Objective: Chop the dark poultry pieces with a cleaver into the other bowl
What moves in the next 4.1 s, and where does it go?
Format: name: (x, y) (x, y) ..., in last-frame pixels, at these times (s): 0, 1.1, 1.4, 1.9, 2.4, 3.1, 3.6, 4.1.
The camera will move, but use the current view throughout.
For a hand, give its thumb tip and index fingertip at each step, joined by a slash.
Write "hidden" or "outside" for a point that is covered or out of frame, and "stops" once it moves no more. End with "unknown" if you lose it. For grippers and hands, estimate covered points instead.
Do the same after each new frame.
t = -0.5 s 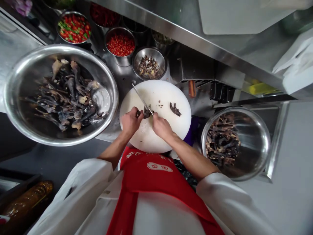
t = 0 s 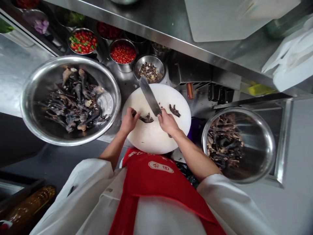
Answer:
steel cleaver: (151, 98) (147, 94) (144, 98) (156, 88) (158, 116) (144, 110) (160, 81) (139, 112)
dark poultry foot: (143, 117) (144, 113) (144, 113) (145, 114) (139, 123) (141, 126) stops
left hand: (140, 114)/(135, 113) (139, 106)/(137, 104) (139, 106)/(137, 104) (142, 106)/(139, 103) (131, 125)/(129, 122) (140, 133)/(140, 132) stops
right hand: (159, 115)/(159, 112) (154, 114)/(154, 112) (153, 114)/(153, 111) (162, 109)/(163, 107) (165, 132)/(164, 132) (150, 135)/(150, 132) (151, 131)/(152, 126) (148, 131)/(148, 128)

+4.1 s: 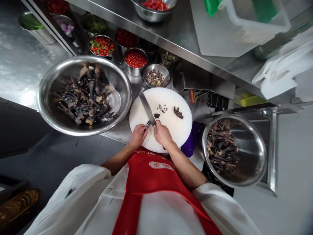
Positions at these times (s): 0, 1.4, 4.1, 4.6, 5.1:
steel cleaver: (148, 109) (162, 115) hidden hidden (164, 117)
left hand: (147, 130)/(148, 129) (149, 130)/(151, 124) (188, 189)/(188, 190) (185, 183)/(185, 182) (284, 218)/(291, 210)
right hand: (155, 126)/(155, 124) (170, 138)/(168, 135) (164, 198)/(165, 193) unknown

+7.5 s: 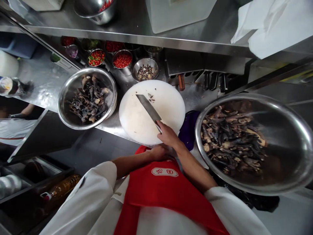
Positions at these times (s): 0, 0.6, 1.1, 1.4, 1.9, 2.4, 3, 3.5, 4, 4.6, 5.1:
steel cleaver: (150, 110) (166, 115) (150, 106) (145, 87) (146, 107) (145, 112) (148, 110) (166, 117) (158, 118) (152, 115) (148, 115)
dark poultry foot: hidden hidden hidden hidden hidden hidden (112, 90) (131, 116) (131, 126) (137, 128) (140, 124)
dark poultry foot: hidden hidden hidden hidden hidden hidden (100, 101) (129, 111) stops
small poultry nail trimmings: (151, 97) (151, 97) (151, 98) (142, 70) hidden hidden hidden hidden hidden hidden hidden
right hand: (161, 134)/(157, 121) (162, 132)/(165, 134) (145, 123)/(149, 126) (142, 108)/(145, 108) (144, 125)/(148, 127) (142, 127)/(146, 129) (147, 129)/(151, 129) (171, 140)/(173, 131) (171, 139)/(167, 129) (165, 130)/(164, 126) (160, 126)/(161, 125)

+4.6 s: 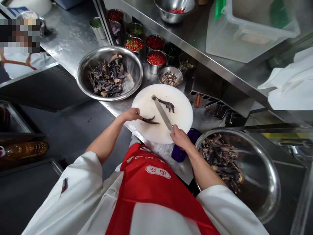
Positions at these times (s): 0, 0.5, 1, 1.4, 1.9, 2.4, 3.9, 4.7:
steel cleaver: (164, 115) (161, 113) (161, 97) (155, 108) (153, 110) (166, 102) (155, 108) (165, 111)
dark poultry foot: (146, 120) (151, 117) (155, 122) (154, 124) (152, 127) (126, 101) (155, 133) (156, 130)
left hand: (142, 119)/(139, 118) (148, 115)/(144, 112) (151, 118)/(148, 116) (150, 123)/(146, 120) (147, 125)/(144, 124) (121, 102)/(117, 102) (157, 139)/(155, 143) (153, 126)/(150, 123)
right hand: (172, 133)/(171, 129) (169, 127)/(169, 127) (164, 117)/(167, 115) (162, 122)/(163, 121) (160, 124)/(161, 121) (171, 114)/(172, 113) (160, 124)/(160, 122) (167, 124)/(168, 123)

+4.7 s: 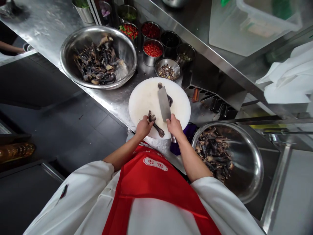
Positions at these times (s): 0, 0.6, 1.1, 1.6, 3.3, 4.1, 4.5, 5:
steel cleaver: (164, 106) (171, 117) (160, 130) (153, 134) hidden (149, 98) stops
dark poultry foot: (156, 126) (152, 123) (135, 126) (140, 123) (151, 113) (149, 111) (149, 111) (150, 108)
left hand: (153, 122)/(149, 119) (147, 130)/(146, 127) (132, 128)/(137, 128) (141, 131)/(140, 134) (147, 120)/(147, 117) (148, 121)/(148, 118) stops
right hand: (167, 119)/(167, 118) (174, 136)/(172, 134) (165, 157)/(165, 144) (165, 159)/(160, 152) unknown

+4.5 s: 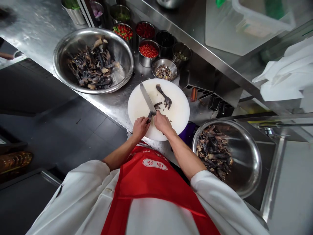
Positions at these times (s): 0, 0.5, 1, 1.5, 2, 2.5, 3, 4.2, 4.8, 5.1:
steel cleaver: (148, 99) (147, 98) (148, 101) (183, 117) (159, 124) (160, 111) (152, 102) (158, 89) (153, 96) (160, 103)
dark poultry foot: (150, 116) (151, 113) (152, 113) (167, 100) stops
dark poultry foot: (164, 96) (164, 96) (164, 96) (169, 96) (156, 81) (147, 111) (148, 116) (145, 109) (142, 110) (141, 84)
left hand: (149, 123)/(149, 119) (150, 123)/(149, 119) (149, 123)/(149, 120) (158, 96)/(162, 94) (144, 87)/(144, 91) (139, 124)/(141, 116) (144, 134)/(146, 122) (136, 100)/(133, 103) (139, 97)/(137, 97) (141, 99)/(141, 95)
right hand: (156, 116)/(156, 115) (155, 118)/(155, 116) (156, 118)/(156, 117) (180, 138)/(178, 141) (165, 140)/(165, 143) (163, 129)/(161, 126) (154, 120)/(153, 119) (160, 113)/(158, 114) (155, 115)/(154, 116) (159, 119)/(158, 121)

